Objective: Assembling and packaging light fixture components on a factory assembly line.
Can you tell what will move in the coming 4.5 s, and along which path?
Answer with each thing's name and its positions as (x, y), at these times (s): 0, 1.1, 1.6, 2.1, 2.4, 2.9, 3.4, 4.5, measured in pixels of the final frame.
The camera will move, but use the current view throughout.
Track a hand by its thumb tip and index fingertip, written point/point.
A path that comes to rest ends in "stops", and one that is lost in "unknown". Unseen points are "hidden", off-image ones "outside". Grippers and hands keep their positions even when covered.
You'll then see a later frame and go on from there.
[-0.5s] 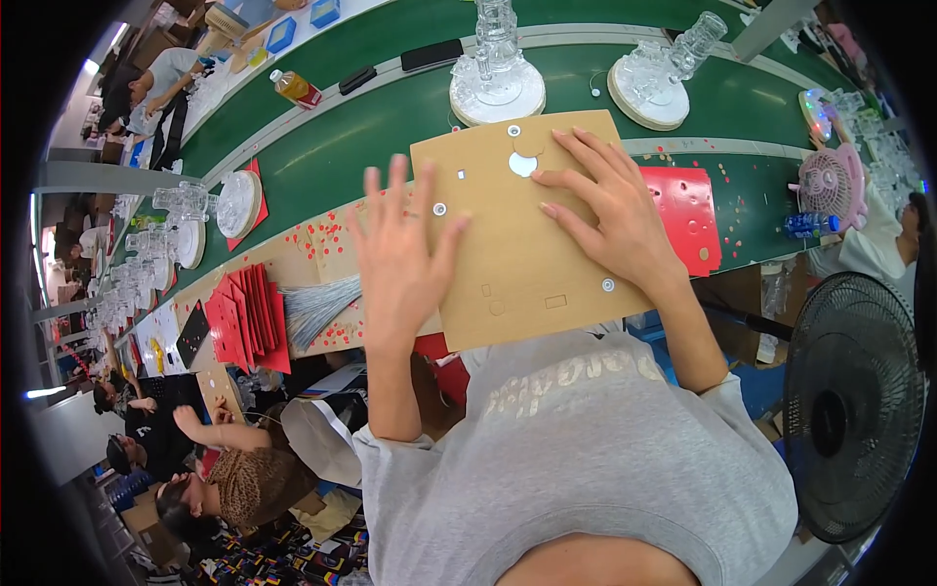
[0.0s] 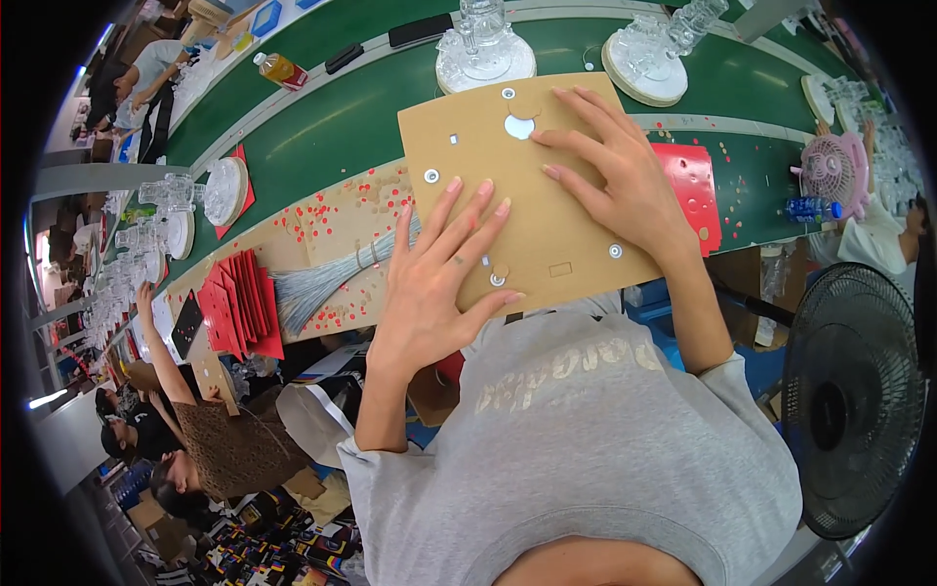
brown cardboard panel with punched holes: (520, 198) (523, 177) (518, 171) (521, 187) (502, 195) (496, 186) (491, 177) (515, 169)
left hand: (510, 294)/(508, 206) (506, 288)/(500, 201) (505, 280)/(490, 198) (520, 255)/(515, 187) (481, 279)/(481, 226) unknown
right hand: (560, 170)/(547, 136) (648, 179)/(645, 140) (618, 238)/(616, 215) (622, 129)/(614, 112) (532, 163)/(526, 163) (462, 219)/(466, 221) (485, 193)/(484, 198) (592, 214)/(586, 204)

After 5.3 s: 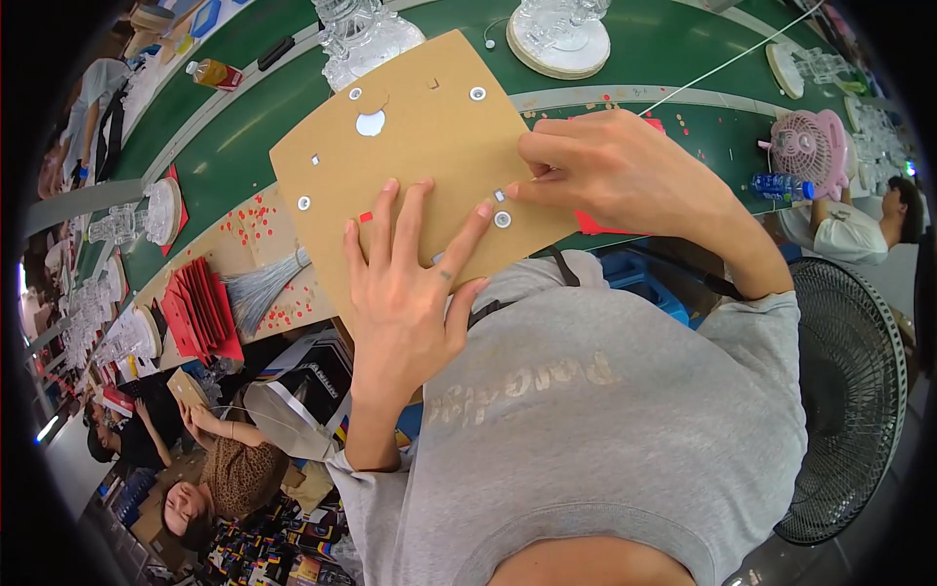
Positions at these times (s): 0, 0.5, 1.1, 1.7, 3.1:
brown cardboard panel with punched holes: (414, 177) (410, 173) (410, 174) (413, 166) (406, 159)
left hand: (464, 281)/(485, 209) (470, 278)/(491, 204) (463, 278)/(484, 205) (465, 272)/(490, 203) (461, 190)/(450, 190)
right hand: (553, 192)/(513, 186) (549, 210)/(514, 187) (561, 197)/(525, 176) (559, 201)/(525, 177) (513, 257)/(488, 154)

